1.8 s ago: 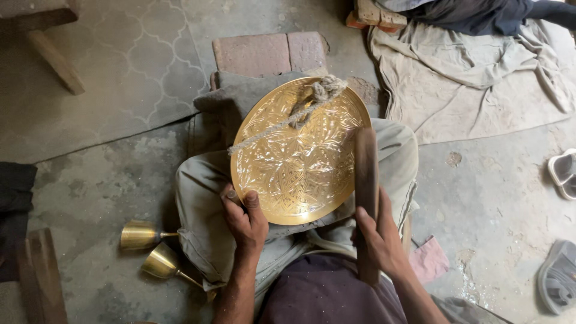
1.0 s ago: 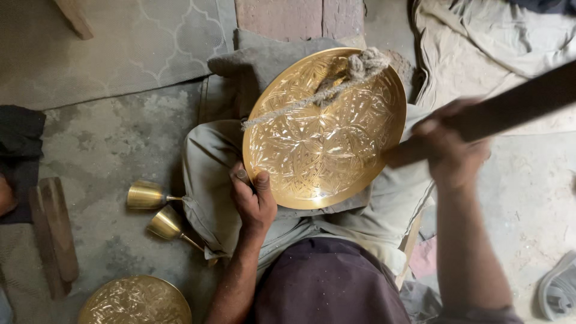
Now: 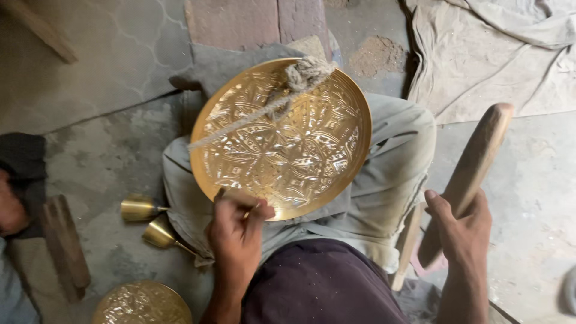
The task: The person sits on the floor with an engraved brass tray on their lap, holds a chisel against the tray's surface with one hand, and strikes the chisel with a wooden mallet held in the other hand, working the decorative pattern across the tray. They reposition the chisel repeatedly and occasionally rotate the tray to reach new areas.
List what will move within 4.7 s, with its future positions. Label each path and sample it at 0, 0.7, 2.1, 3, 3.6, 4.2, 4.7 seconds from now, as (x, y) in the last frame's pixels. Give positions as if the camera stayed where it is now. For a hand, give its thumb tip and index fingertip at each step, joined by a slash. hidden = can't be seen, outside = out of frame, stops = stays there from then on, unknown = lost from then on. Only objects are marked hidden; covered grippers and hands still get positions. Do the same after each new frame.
wooden mallet stick: (465, 183) (459, 119) (444, 132) (451, 119) (446, 144) (471, 122) (472, 131)
small metal chisel: (241, 199) (344, 147) (346, 151) (342, 151) (347, 155) stops
left hand: (266, 204)/(255, 200) (353, 160)/(341, 144) (357, 165)/(342, 144) (352, 167)/(339, 146) (356, 170)/(344, 141) (357, 169)/(347, 150) (356, 171)/(345, 152)
right hand: (430, 194)/(449, 188) (466, 124)/(471, 102) (471, 132)/(461, 104) (467, 139)/(451, 114) (477, 148)/(461, 125) (476, 146)/(457, 124) (475, 148)/(466, 117)

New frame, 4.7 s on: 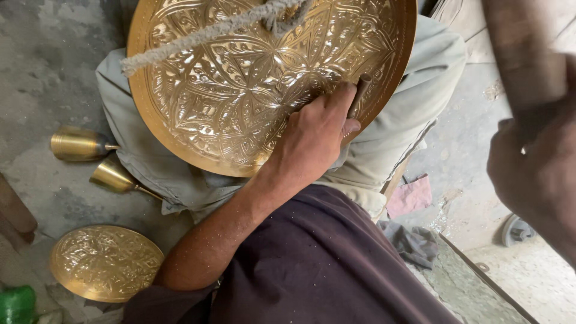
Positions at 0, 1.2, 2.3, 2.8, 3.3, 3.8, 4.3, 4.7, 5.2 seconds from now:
wooden mallet stick: (531, 86) (469, 124) (481, 105) (462, 116) (449, 130) (441, 136) (454, 142) (455, 121) (454, 122)
small metal chisel: (358, 97) (344, 109) (341, 109) (340, 113) (340, 115) (336, 118) stops
left hand: (360, 122)/(351, 96) (348, 131)/(341, 100) (342, 132)/(338, 102) (341, 134)/(336, 109) (341, 137)/(334, 111) (338, 139)/(332, 113) (335, 138)/(328, 116) stops
right hand: (524, 110)/(531, 64) (491, 134)/(492, 93) (489, 140)/(485, 109) (474, 149)/(478, 108) (470, 150)/(478, 110) (465, 157)/(473, 117) (468, 153)/(465, 120) (459, 156)/(461, 130) (461, 159)/(458, 133)

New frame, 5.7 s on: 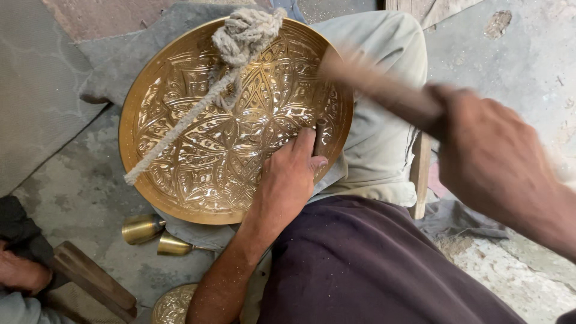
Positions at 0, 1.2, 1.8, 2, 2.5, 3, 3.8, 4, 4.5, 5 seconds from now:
engraved brass tray: (236, 121) (236, 121) (236, 121) (236, 121) (236, 121) (249, 124) (240, 130) stops
wooden mallet stick: (423, 110) (432, 135) (447, 101) (444, 108) (412, 128) (380, 151) (380, 151) (380, 151) (471, 70) (455, 43)
small metal chisel: (319, 140) (320, 147) (321, 146) (322, 146) (150, 230) (123, 187) (125, 246) (174, 255) (313, 115) (324, 114)
left hand: (326, 158)/(313, 141) (326, 161)/(315, 141) (325, 161)/(315, 145) (324, 163)/(313, 150) (182, 216)/(152, 211) (152, 189)/(131, 176) (147, 236)/(128, 229) (194, 243)/(183, 240) (333, 127)/(309, 107) (339, 125)/(315, 105)
right hand: (446, 126)/(441, 94) (450, 140)/(435, 111) (459, 138)/(438, 107) (452, 146)/(445, 113) (395, 160)/(417, 135) (333, 104)/(340, 87) (391, 90)/(392, 105) (361, 156)/(381, 129) (424, 136)/(445, 98) (470, 44)/(447, 9)

